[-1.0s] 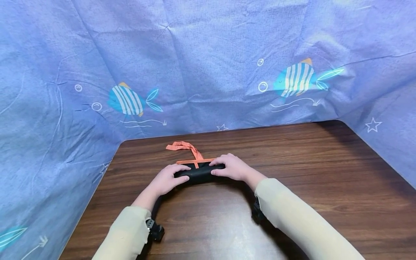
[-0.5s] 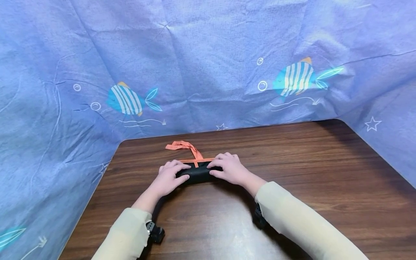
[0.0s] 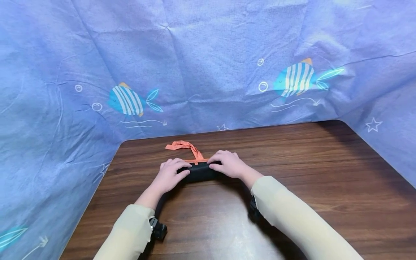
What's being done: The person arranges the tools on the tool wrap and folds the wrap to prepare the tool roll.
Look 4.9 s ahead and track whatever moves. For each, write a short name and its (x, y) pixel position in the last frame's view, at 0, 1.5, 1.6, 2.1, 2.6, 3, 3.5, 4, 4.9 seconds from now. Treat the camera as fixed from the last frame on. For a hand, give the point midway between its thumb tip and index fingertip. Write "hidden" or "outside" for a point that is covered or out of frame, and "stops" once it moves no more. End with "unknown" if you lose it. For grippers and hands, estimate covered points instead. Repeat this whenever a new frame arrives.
black tool roll with orange trim and ties: (200, 172) (201, 168) (202, 168) (201, 168) (201, 168) (201, 167) (202, 167) (202, 164) (203, 160)
left hand: (190, 170) (189, 170) (187, 171) (180, 171) (176, 172) (175, 170) (175, 166) (175, 161) (176, 159)
right hand: (208, 166) (213, 165) (216, 165) (224, 164) (225, 164) (225, 163) (225, 163) (225, 159) (225, 158)

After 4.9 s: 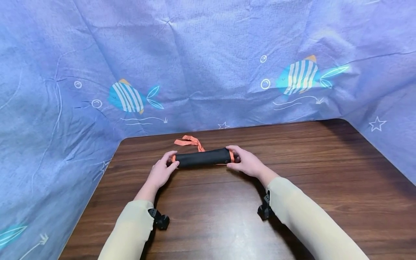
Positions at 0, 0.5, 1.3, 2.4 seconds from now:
black tool roll with orange trim and ties: (203, 158) (203, 156) (203, 152) (202, 149)
right hand: (227, 157) (227, 155) (226, 149) (227, 145)

